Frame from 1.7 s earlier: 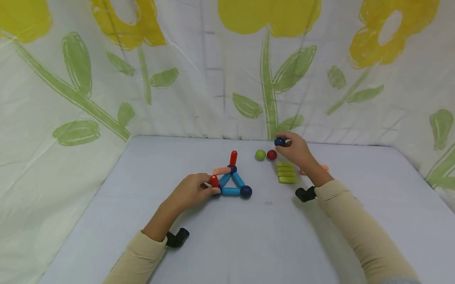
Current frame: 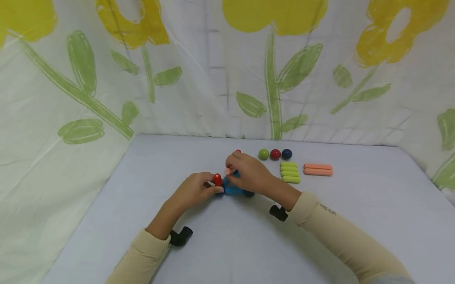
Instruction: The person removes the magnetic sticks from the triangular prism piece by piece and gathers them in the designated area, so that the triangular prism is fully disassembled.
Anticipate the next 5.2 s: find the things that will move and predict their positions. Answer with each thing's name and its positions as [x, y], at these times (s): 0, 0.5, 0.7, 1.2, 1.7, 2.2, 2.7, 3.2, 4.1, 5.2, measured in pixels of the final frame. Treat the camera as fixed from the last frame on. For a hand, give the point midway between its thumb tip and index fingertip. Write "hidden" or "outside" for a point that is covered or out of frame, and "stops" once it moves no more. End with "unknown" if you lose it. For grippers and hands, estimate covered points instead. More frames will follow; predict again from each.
long peach magnetic stick: [230, 171] [247, 168] [249, 172] [256, 180] [280, 196] [315, 188] [317, 177] [317, 176] [323, 177] [323, 177]
red magnetic stick: [238, 152] [238, 152] [238, 152] [238, 152] [238, 152] [238, 152] [238, 152] [238, 152] [245, 164] [254, 179]
right hand: [225, 172] [242, 171] [242, 175] [250, 182] [277, 198] [311, 190] [315, 178] [310, 175] [236, 163] [252, 181]

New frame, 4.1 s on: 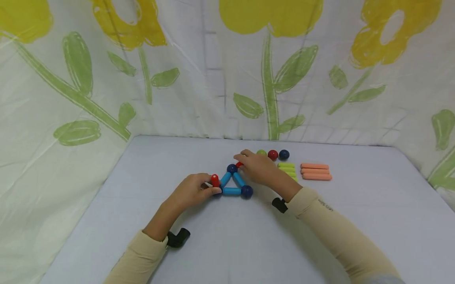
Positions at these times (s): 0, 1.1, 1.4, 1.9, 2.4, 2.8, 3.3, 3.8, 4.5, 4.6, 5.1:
red magnetic stick: [241, 164] [251, 179] [261, 187] [282, 190] [288, 187] stops
red magnetic stick: [215, 181] [215, 181] [215, 181] [215, 181] [215, 181] [215, 181] [215, 181] [212, 183] [235, 181] [245, 183] [281, 192]
right hand: [234, 164] [249, 181] [260, 188] [283, 193] [289, 189] [286, 185] [236, 183] [208, 187] [233, 183] [242, 184] [280, 195]

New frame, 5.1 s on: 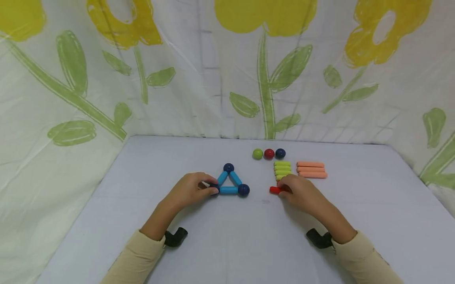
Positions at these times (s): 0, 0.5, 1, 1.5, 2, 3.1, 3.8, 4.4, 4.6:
dark blue magnetic ball: [243, 190] [243, 190] [243, 190] [244, 189] [248, 194] [290, 152] stops
right hand: [277, 193] [286, 191] [259, 187] [237, 193] [239, 200] [286, 153] [289, 152] [252, 171] [237, 184]

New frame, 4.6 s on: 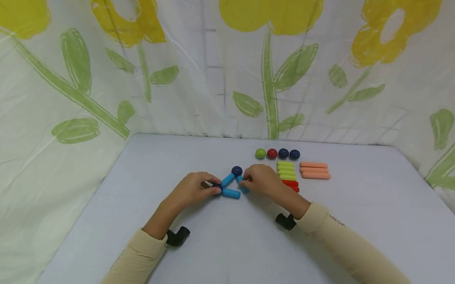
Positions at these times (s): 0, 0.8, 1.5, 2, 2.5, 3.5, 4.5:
light blue magnetic stick: [242, 184] [264, 199] [286, 196] hidden hidden hidden [288, 195]
dark blue magnetic ball: [237, 171] [237, 171] [237, 171] [241, 177] [245, 182] [260, 181] [308, 152]
light blue magnetic stick: [228, 180] [228, 180] [228, 180] [230, 183] [231, 187] stops
light blue magnetic stick: [231, 193] [231, 193] [231, 193] [228, 200] stops
right hand: [239, 183] [266, 200] [289, 199] [265, 189] [239, 183] [251, 185] [302, 151]

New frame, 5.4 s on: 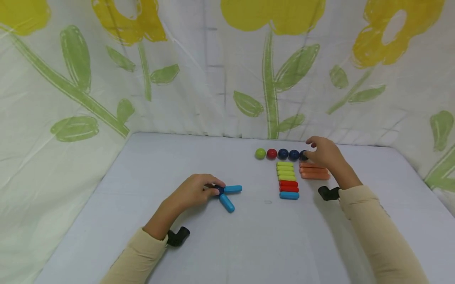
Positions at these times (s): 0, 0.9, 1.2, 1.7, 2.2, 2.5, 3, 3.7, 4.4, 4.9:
light blue magnetic stick: [233, 189] [228, 191] [236, 197] [272, 212] [287, 202] [285, 201] [289, 202] stops
light blue magnetic stick: [227, 203] [227, 203] [227, 203] [228, 203] [231, 198] [232, 197] [229, 195] [253, 212] [289, 213] [284, 206]
right hand: [302, 150] [224, 190] [233, 197] [271, 213] [286, 203] [283, 202] [232, 196] [254, 215] [293, 215] [288, 209]

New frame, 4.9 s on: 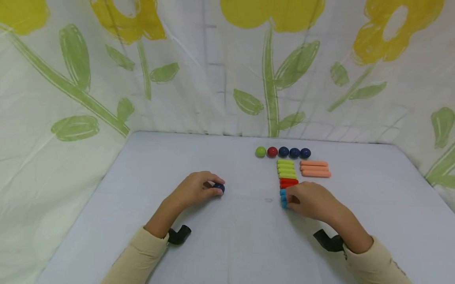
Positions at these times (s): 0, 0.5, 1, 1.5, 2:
dark blue magnetic ball: [219, 189] [247, 198] [267, 208] [292, 178] [318, 152]
right hand: [289, 207] [270, 208] [265, 212] [289, 181] [313, 151]

